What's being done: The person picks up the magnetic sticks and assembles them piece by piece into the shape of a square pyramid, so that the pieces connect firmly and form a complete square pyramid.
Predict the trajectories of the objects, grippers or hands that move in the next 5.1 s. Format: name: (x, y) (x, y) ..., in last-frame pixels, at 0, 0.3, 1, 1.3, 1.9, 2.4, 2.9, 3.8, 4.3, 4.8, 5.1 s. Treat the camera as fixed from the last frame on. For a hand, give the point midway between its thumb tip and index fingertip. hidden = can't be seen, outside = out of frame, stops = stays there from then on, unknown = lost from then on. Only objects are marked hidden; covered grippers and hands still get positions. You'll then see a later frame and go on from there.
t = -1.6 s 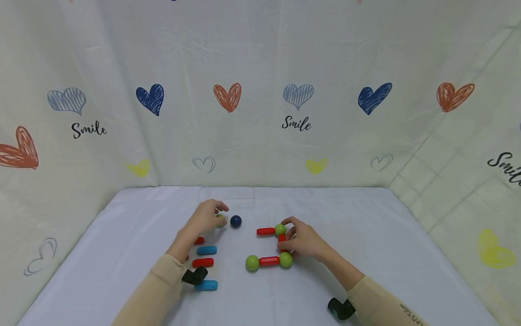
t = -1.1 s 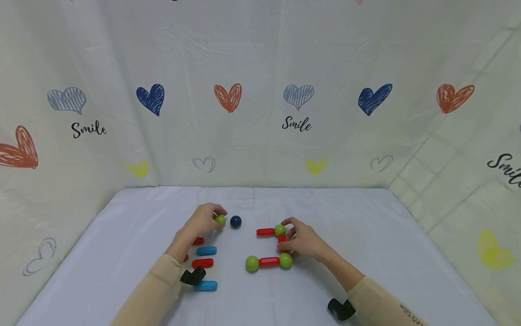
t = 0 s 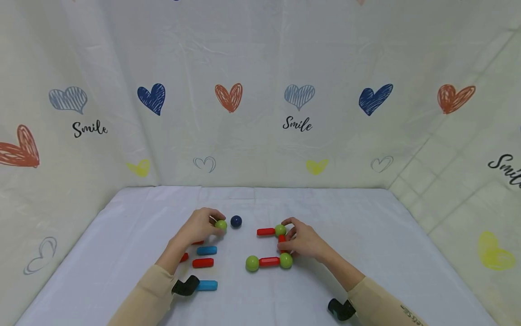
green magnetic ball: (221, 226) (225, 231) (235, 237) (239, 238) (245, 237) stops
left hand: (231, 226) (234, 231) (245, 237) (248, 237) (255, 237) (256, 237) (244, 235) (211, 232) (206, 239) (206, 240) (208, 236)

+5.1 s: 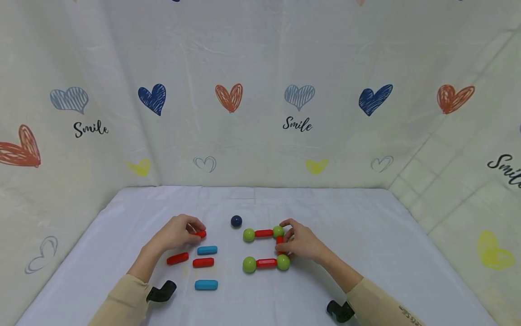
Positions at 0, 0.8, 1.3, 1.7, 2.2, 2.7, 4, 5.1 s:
red magnetic stick: (199, 235) (212, 231) (221, 234) (232, 237) (240, 242) (245, 245) (250, 248) (251, 247)
left hand: (209, 236) (223, 229) (231, 231) (241, 233) (248, 238) (253, 241) (255, 241) (236, 239)

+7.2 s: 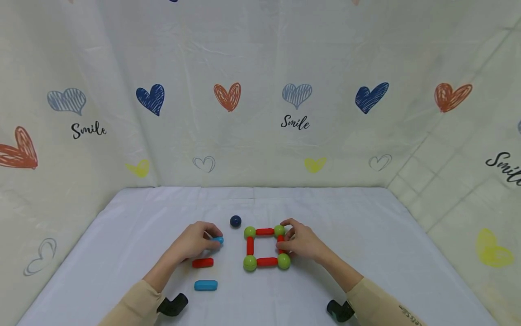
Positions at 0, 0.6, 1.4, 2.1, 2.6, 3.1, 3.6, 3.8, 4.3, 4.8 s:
green magnetic ball: (250, 233) (250, 232) (250, 233) (251, 233) (250, 233) (250, 233) (250, 233) (252, 233) (256, 228) (260, 226)
blue magnetic stick: (216, 241) (225, 232) (239, 225) (249, 223) (249, 223) (249, 222) (249, 223) (251, 222) (256, 217) (260, 216)
left hand: (227, 243) (235, 232) (247, 223) (257, 221) (256, 220) (248, 225) (242, 236) (240, 242) (228, 253) (220, 260)

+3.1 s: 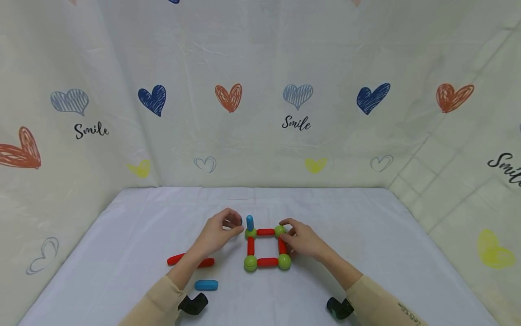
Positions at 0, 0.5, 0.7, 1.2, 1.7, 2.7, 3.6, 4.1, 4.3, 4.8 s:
green magnetic ball: (251, 234) (251, 234) (253, 233) (257, 228) (260, 227) (260, 226) (270, 229) (274, 230) stops
red magnetic stick: (251, 246) (251, 246) (252, 246) (252, 240) (253, 237) (253, 236) (278, 236) (280, 242) stops
blue magnetic stick: (250, 223) (250, 223) (252, 222) (257, 218) (261, 216) (261, 216) (271, 218) (275, 219) stops
red magnetic stick: (205, 263) (205, 263) (205, 263) (205, 263) (204, 263) (205, 263) (209, 256) (217, 244) (220, 239) (228, 230)
left hand: (248, 225) (242, 236) (240, 242) (229, 253) (220, 260) (215, 263) (218, 259) (226, 247) (230, 241) (238, 231)
right hand: (285, 233) (285, 233) (287, 234) (292, 238) (292, 237) (275, 230) (281, 231) (283, 234) stops

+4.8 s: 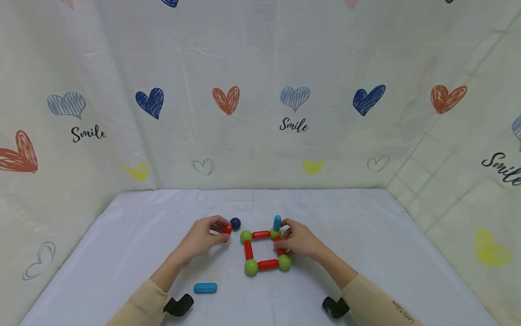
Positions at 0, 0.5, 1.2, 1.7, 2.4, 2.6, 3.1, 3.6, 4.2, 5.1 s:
green magnetic ball: (275, 234) (275, 235) (276, 235) (277, 235) (276, 235) (276, 235) (279, 238) (280, 240) (280, 241) (282, 250)
red magnetic stick: (279, 246) (279, 248) (279, 249) (279, 250) (279, 249) (279, 249) (279, 252) (277, 254) (277, 254) (269, 258)
blue magnetic stick: (277, 223) (278, 224) (278, 225) (278, 225) (279, 225) (278, 225) (282, 229) (284, 232) (284, 232) (286, 242)
red magnetic stick: (227, 232) (236, 227) (245, 224) (247, 224) (248, 225) (248, 225) (252, 221) (255, 219) (255, 219) (270, 216)
left hand: (237, 232) (245, 227) (254, 223) (256, 223) (252, 223) (249, 223) (242, 231) (237, 244) (223, 274) (217, 288)
right hand: (282, 238) (283, 239) (282, 239) (282, 234) (281, 235) (282, 235) (285, 240) (288, 241) (288, 242) (290, 251)

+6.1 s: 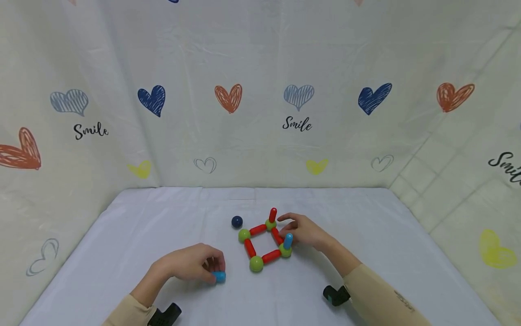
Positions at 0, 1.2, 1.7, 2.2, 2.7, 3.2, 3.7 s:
green magnetic ball: (286, 251) (285, 259) (284, 261) stops
blue magnetic stick: (288, 242) (287, 249) (287, 251) (286, 254) stops
red magnetic stick: (273, 216) (278, 220) (278, 222) stops
blue magnetic stick: (217, 276) (230, 246) (236, 235) (241, 226) (247, 224) stops
left hand: (226, 279) (240, 248) (246, 236) (250, 227) (256, 224) (256, 224) (249, 226)

